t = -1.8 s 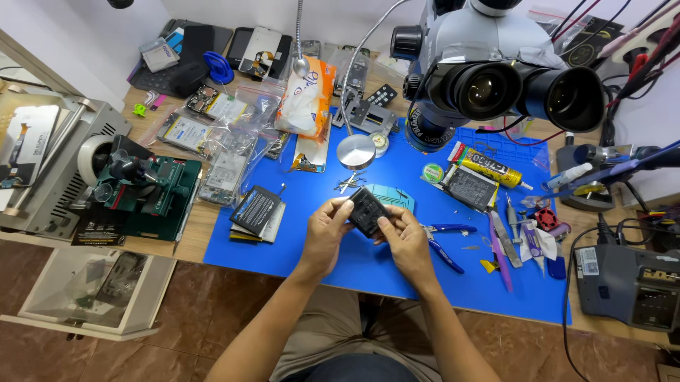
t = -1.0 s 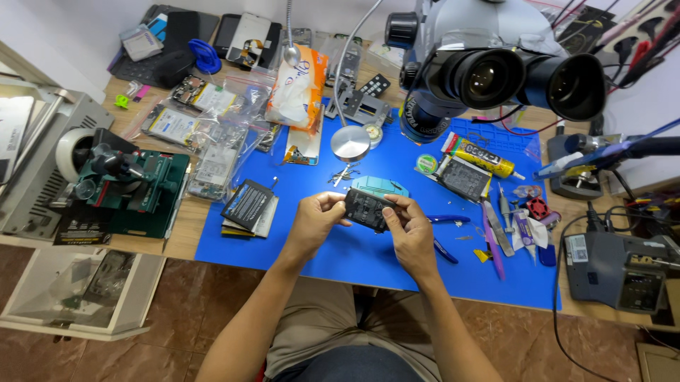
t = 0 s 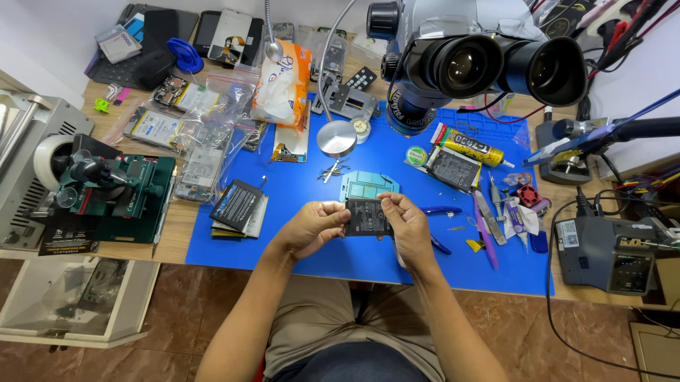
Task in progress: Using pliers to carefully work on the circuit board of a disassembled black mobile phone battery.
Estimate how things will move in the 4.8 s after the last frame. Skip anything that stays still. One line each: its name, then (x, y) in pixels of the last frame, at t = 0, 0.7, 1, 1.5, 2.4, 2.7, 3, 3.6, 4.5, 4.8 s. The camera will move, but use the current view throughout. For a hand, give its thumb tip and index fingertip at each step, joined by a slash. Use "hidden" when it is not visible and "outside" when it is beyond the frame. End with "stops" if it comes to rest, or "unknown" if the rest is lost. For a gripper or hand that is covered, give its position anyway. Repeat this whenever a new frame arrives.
black phone battery: (368, 216) (321, 201) (331, 207) (342, 211) (345, 214) (345, 214) (347, 214) (338, 208) (366, 224) (369, 219)
small strip of tape: (456, 228) (456, 228) (456, 226) (449, 214) hidden hidden hidden hidden hidden hidden
left hand: (351, 211)/(352, 217) (327, 190)/(331, 188) (336, 197)/(339, 189) (348, 206)/(343, 186) (352, 213)/(346, 195) (352, 213)/(347, 197) (352, 212)/(347, 196) (336, 198)/(330, 191) (351, 219)/(351, 224) (354, 211)/(357, 219)
right hand: (384, 200)/(378, 197) (466, 214)/(466, 211) (463, 226)/(466, 228) (450, 214)/(451, 213) (357, 198)/(354, 197) (360, 202)/(356, 201) (367, 209)/(363, 207) (386, 206)/(385, 202) (383, 205)/(374, 213) (379, 197)/(370, 206)

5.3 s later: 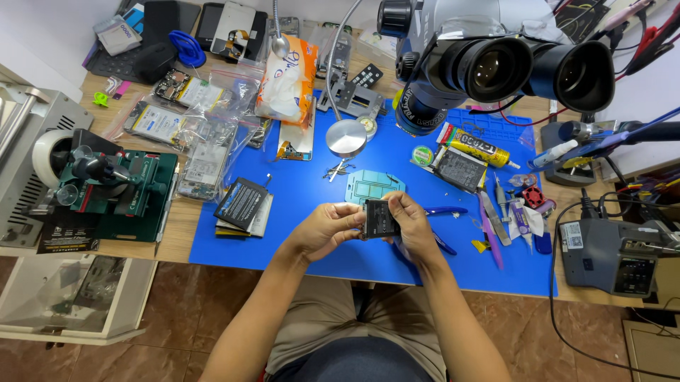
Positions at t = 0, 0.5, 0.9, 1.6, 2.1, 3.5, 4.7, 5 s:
left hand: (366, 214)/(371, 215) (367, 207)/(373, 211) (365, 202)/(371, 204) (365, 204)/(368, 206) (366, 207)/(369, 194) (354, 191)/(350, 184) (361, 202)/(367, 200) (360, 200)/(365, 203)
right hand: (393, 196)/(382, 202) (398, 190)/(387, 197) (399, 192)/(386, 198) (397, 193)/(385, 198) (402, 194)/(392, 196) (371, 211)/(366, 233) (389, 210)/(377, 184) (389, 216)/(375, 191)

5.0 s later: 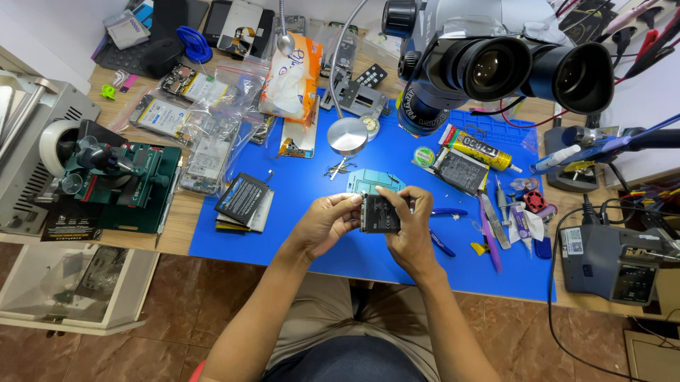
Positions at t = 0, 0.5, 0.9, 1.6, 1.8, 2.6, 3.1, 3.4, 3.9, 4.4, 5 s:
black phone battery: (384, 213) (382, 220) (375, 223) (374, 220) (377, 219) (382, 223) (379, 231) (379, 229) (389, 220) (380, 213) (391, 216)
left hand: (361, 198)/(366, 201) (365, 206)/(373, 208) (368, 210)/(366, 209) (365, 210)/(364, 205) (368, 208)/(369, 201) (362, 211)/(365, 211) (364, 219)/(366, 222) (365, 216)/(367, 219) (366, 225)/(371, 221) (363, 214)/(359, 214) (369, 214)/(373, 207)
right hand: (390, 215)/(376, 189) (385, 219)/(371, 197) (366, 235)/(375, 207) (364, 216)/(371, 210) (364, 216)/(371, 206) (375, 213)/(372, 207) (374, 219)/(368, 215) (374, 217)/(370, 213) (380, 209)/(378, 204) (375, 205)/(375, 203) (394, 202)/(389, 200)

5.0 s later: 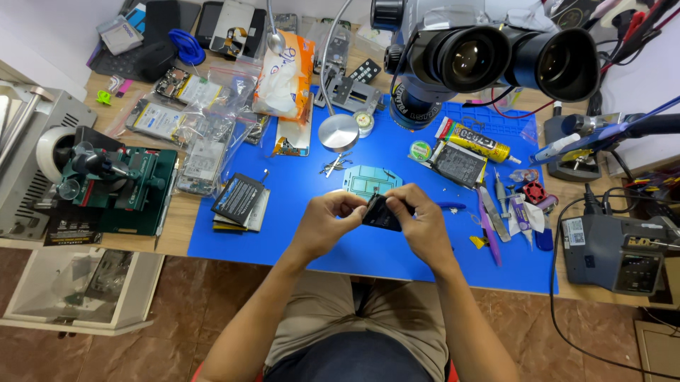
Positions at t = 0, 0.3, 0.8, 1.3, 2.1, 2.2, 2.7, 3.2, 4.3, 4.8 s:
black phone battery: (385, 212) (387, 216) (378, 213) (360, 197) (363, 200) (365, 202) (369, 206) (357, 204) (363, 214) (363, 208)
left hand: (363, 211)/(367, 204) (367, 205)/(373, 209) (367, 199)/(374, 201) (355, 184)/(364, 180) (383, 227)/(369, 183) (386, 229)/(372, 184) (388, 234)/(376, 180) (383, 230)/(363, 178) (379, 231)/(369, 192) (366, 210)/(363, 199)
right hand: (387, 198)/(383, 197) (390, 196)/(379, 198) (387, 194)/(378, 196) (352, 218)/(358, 211) (386, 185)/(379, 185) (387, 184)/(380, 187) (383, 184)/(377, 192) (378, 203)/(372, 203) stops

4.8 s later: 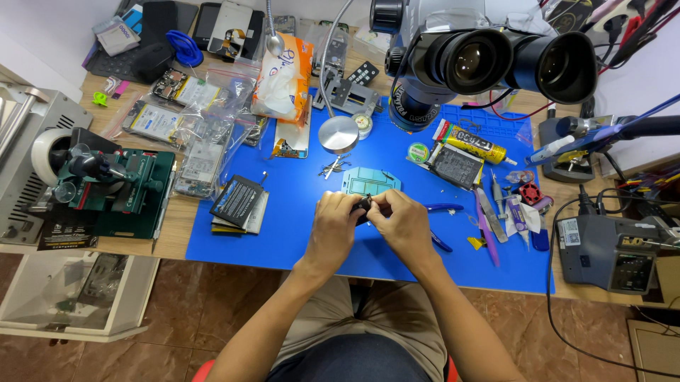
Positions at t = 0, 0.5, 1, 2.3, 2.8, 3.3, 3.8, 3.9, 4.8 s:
black phone battery: (362, 209) (356, 216) (361, 213) (362, 208) (368, 223) (377, 229) (374, 223) (377, 220) (348, 204)
left hand: (365, 211)/(362, 200) (363, 206)/(363, 200) (365, 209)/(366, 199) (344, 195)/(341, 199) (351, 196)/(355, 196) (356, 209)/(363, 210) (354, 204)/(359, 200) (363, 211)/(363, 199) (362, 214)/(365, 220)
right hand: (374, 205)/(374, 205) (374, 204)/(370, 200) (375, 202)/(371, 199) (344, 231)/(368, 188) (366, 216)/(360, 210) (377, 215)/(367, 211) (375, 219)/(373, 206) (374, 216)/(376, 200) (369, 207)/(369, 206)

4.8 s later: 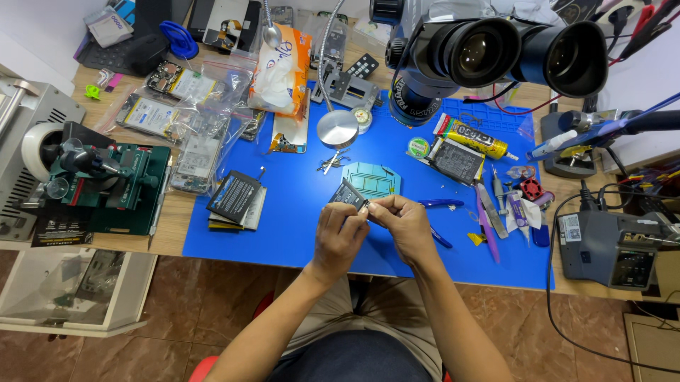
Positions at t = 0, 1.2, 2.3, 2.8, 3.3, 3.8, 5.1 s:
black phone battery: (347, 201) (364, 199) (361, 209) (375, 213) (372, 222) (374, 220) (373, 203)
left hand: (361, 211)/(365, 216) (356, 206)/(357, 197) (358, 203)/(351, 213) (372, 213)/(370, 217) (372, 214)/(368, 219) (373, 209)/(371, 213) (387, 210)/(380, 213)
right hand: (368, 203)/(369, 203) (363, 199)/(361, 199) (358, 213)/(364, 209) (371, 226)/(379, 232) (373, 227)/(377, 223) (378, 221)/(377, 219) (392, 220)/(393, 224)

